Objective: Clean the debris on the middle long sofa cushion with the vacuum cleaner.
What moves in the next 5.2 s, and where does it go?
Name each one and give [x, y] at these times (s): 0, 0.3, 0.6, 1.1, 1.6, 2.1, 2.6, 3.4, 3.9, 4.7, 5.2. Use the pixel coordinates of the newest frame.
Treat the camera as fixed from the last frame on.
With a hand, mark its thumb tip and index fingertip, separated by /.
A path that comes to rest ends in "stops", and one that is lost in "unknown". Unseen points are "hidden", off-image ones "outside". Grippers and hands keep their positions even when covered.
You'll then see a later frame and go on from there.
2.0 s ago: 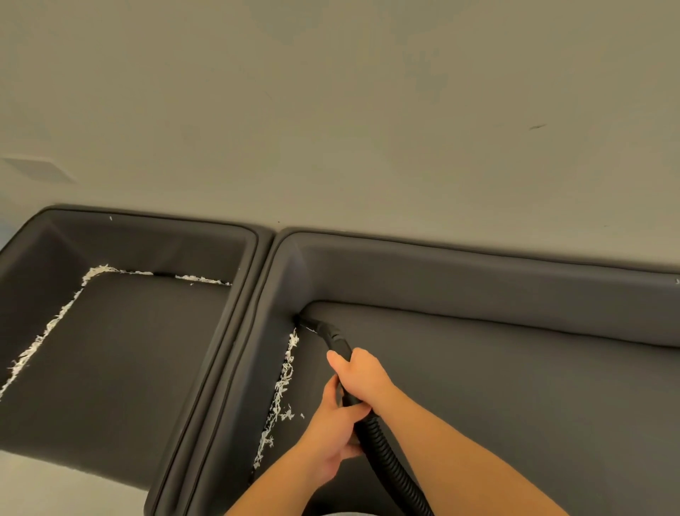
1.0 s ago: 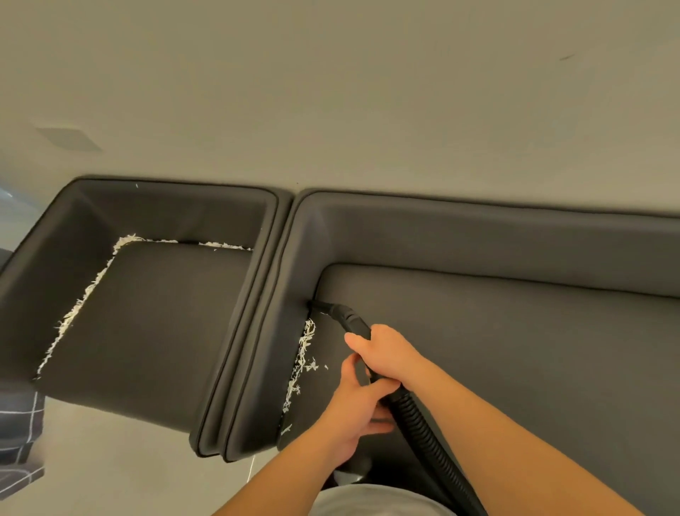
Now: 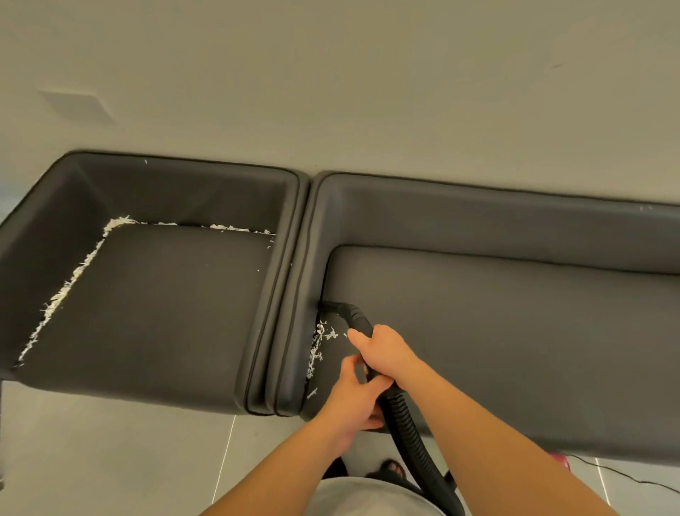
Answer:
black vacuum hose with handle and crevice nozzle: [374, 351] [401, 367] [392, 388] [424, 388] [446, 422] [459, 442] [438, 413] [454, 425] [476, 444] [338, 373] [87, 397]
left hand: [393, 372]/[375, 355] [427, 396]/[403, 376] [423, 416]/[395, 394] [457, 415]/[427, 397] [495, 453]/[443, 424] [515, 471]/[461, 445] [477, 445]/[440, 421] [506, 463]/[459, 433] [538, 480]/[498, 467] [357, 438]/[343, 395] [74, 456]/[103, 425]
right hand: [350, 331]/[365, 350] [376, 349]/[388, 368] [370, 373]/[384, 384] [393, 378]/[411, 395] [416, 410]/[436, 425] [426, 431]/[448, 447] [409, 399]/[422, 416] [426, 414]/[443, 424] [440, 431]/[463, 447] [310, 356]/[332, 378] [63, 380]/[92, 400]

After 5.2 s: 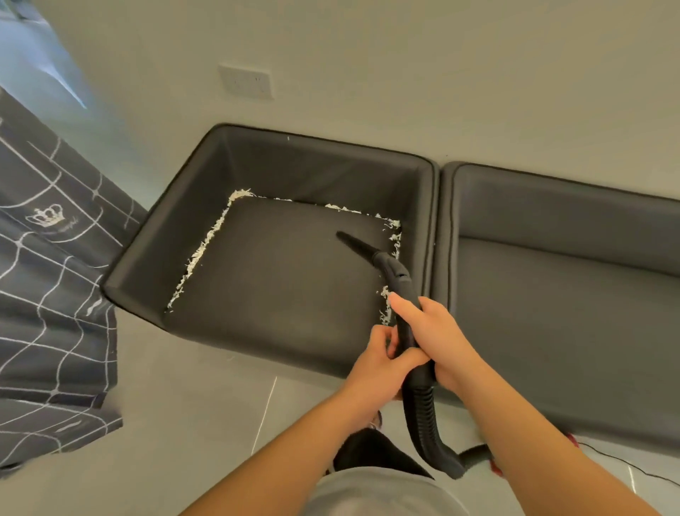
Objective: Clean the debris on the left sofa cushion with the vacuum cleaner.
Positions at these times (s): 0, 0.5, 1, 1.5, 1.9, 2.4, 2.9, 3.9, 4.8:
black vacuum hose with handle and crevice nozzle: [407, 314] [355, 251] [238, 314] [214, 365] [276, 408] [318, 425] [323, 391] [320, 301] [328, 279]
left hand: [429, 355]/[411, 341] [369, 266]/[362, 254] [211, 329]/[239, 326] [170, 387]/[203, 383] [287, 364]/[300, 367] [331, 385]/[340, 377] [337, 356]/[345, 341] [332, 274]/[342, 276] [342, 256]/[351, 256]
right hand: [385, 298]/[399, 319] [348, 210]/[339, 233] [260, 280]/[250, 296] [238, 331]/[255, 336] [287, 368]/[298, 370] [325, 389]/[329, 380] [327, 360]/[336, 351] [325, 280]/[332, 285] [332, 261]/[341, 267]

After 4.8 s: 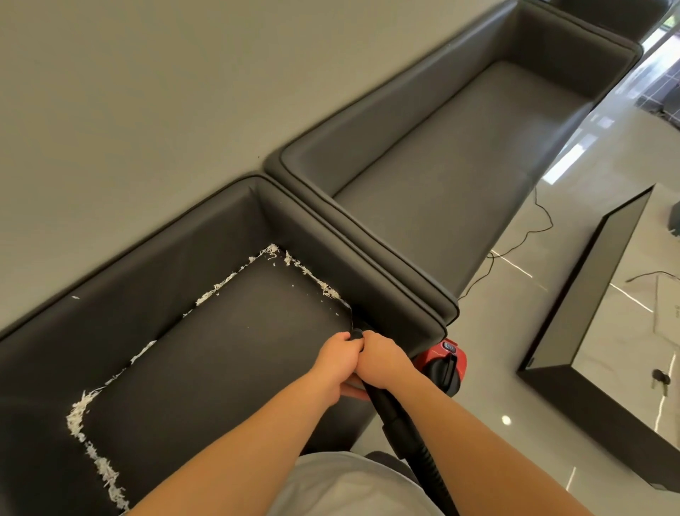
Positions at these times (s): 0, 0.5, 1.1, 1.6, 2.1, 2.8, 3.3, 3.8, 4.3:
black vacuum hose with handle and crevice nozzle: [372, 372] [379, 373] [385, 359] [424, 331] [433, 321] [393, 308] [399, 316] [372, 300] [352, 282]
left hand: [362, 342]/[352, 330] [370, 345]/[358, 334] [374, 322]/[364, 309] [425, 321]/[392, 300] [425, 305]/[397, 291] [385, 290]/[360, 275] [393, 299]/[371, 281] [373, 297]/[349, 273] [353, 277]/[330, 256]
right hand: [355, 355]/[359, 347] [363, 353]/[359, 345] [363, 345]/[366, 324] [422, 334]/[415, 319] [428, 326]/[422, 319] [385, 310]/[384, 301] [393, 319]/[392, 305] [371, 309]/[372, 300] [354, 295]/[353, 281]

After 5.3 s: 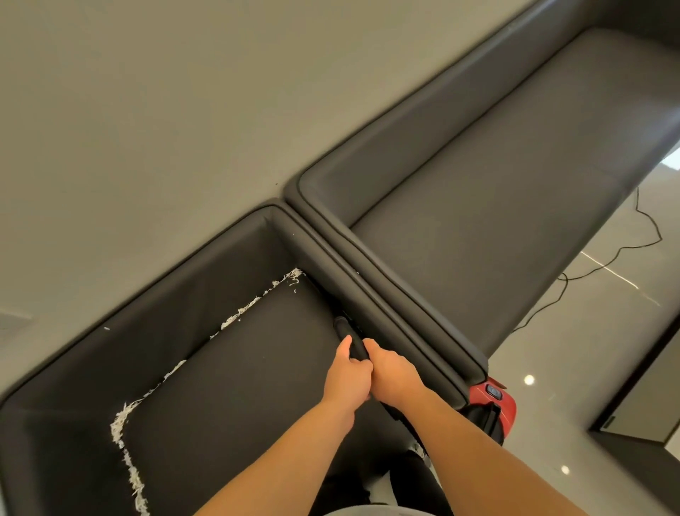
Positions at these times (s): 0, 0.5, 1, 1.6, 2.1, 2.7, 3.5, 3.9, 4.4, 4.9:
black vacuum hose with handle and crevice nozzle: [362, 354] [374, 386] [375, 394] [373, 393] [396, 427] [395, 413] [274, 398] [309, 341] [315, 301] [297, 297]
left hand: [364, 364]/[348, 332] [368, 380]/[361, 342] [377, 397]/[365, 354] [368, 390]/[362, 352] [392, 437]/[387, 388] [388, 403]/[389, 378] [267, 393]/[255, 355] [310, 347]/[292, 314] [321, 305]/[303, 278] [298, 297]/[281, 272]
right hand: [360, 375]/[363, 353] [374, 397]/[378, 383] [373, 414]/[378, 394] [369, 406]/[375, 389] [389, 440]/[396, 430] [391, 432]/[386, 408] [275, 411]/[273, 396] [308, 354]/[309, 346] [320, 315]/[321, 297] [298, 312]/[301, 297]

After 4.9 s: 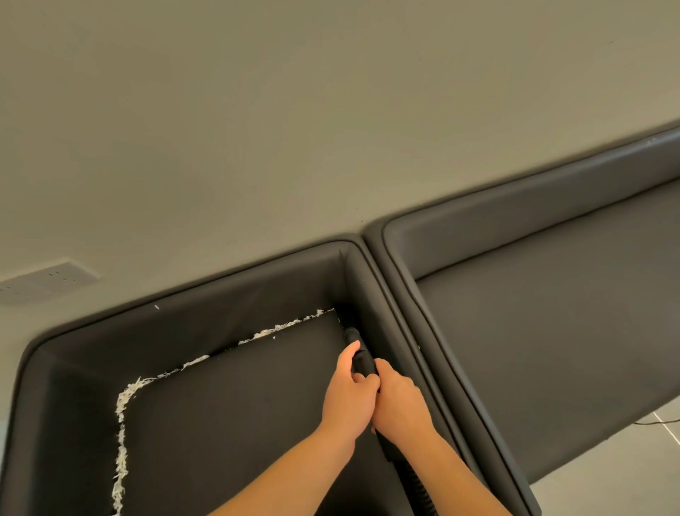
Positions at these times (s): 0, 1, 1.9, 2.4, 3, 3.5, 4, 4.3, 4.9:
black vacuum hose with handle and crevice nozzle: [369, 372] [361, 291] [349, 278] [343, 279] [328, 278] [320, 282] [305, 289] [302, 286] [295, 297]
left hand: [371, 376]/[359, 337] [379, 304]/[351, 287] [368, 280]/[340, 264] [362, 284]/[335, 269] [349, 284]/[323, 272] [340, 286]/[315, 276] [324, 293]/[301, 284] [322, 292]/[296, 283] [312, 303]/[289, 294]
right hand: [364, 390]/[370, 372] [330, 272]/[347, 278] [329, 266]/[335, 266] [324, 271]/[330, 270] [310, 270]/[315, 272] [302, 274]/[309, 276] [291, 283]/[296, 283] [284, 279]/[290, 280] [278, 291]/[284, 287]

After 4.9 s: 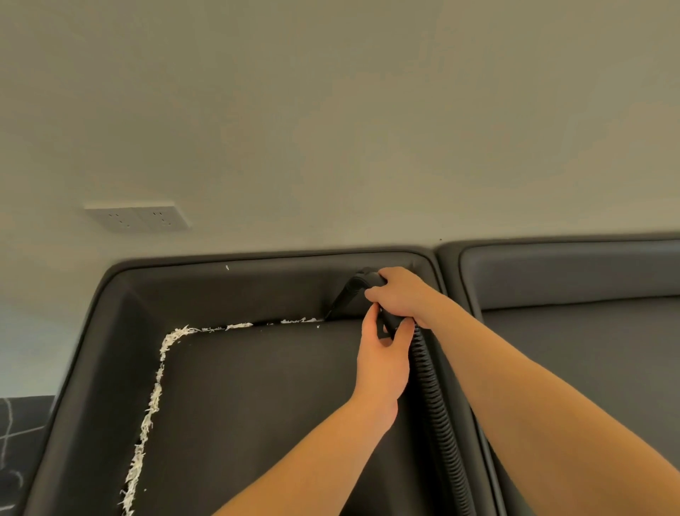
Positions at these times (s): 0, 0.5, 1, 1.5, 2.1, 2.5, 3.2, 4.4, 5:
black vacuum hose with handle and crevice nozzle: [388, 304] [382, 308] [373, 303] [361, 299] [388, 310] [412, 335] [280, 376] [298, 310] [293, 312]
left hand: [412, 317]/[383, 299] [406, 322]/[376, 302] [398, 320]/[366, 299] [388, 315]/[356, 296] [423, 334]/[388, 311] [457, 370]/[411, 336] [299, 417]/[275, 375] [313, 327]/[292, 308] [310, 331]/[292, 311]
right hand: [370, 292]/[372, 288] [364, 294]/[367, 292] [353, 292]/[355, 288] [341, 289]/[346, 286] [368, 302]/[371, 294] [388, 324]/[394, 324] [258, 362]/[266, 355] [278, 299]/[287, 295] [276, 304]/[282, 305]

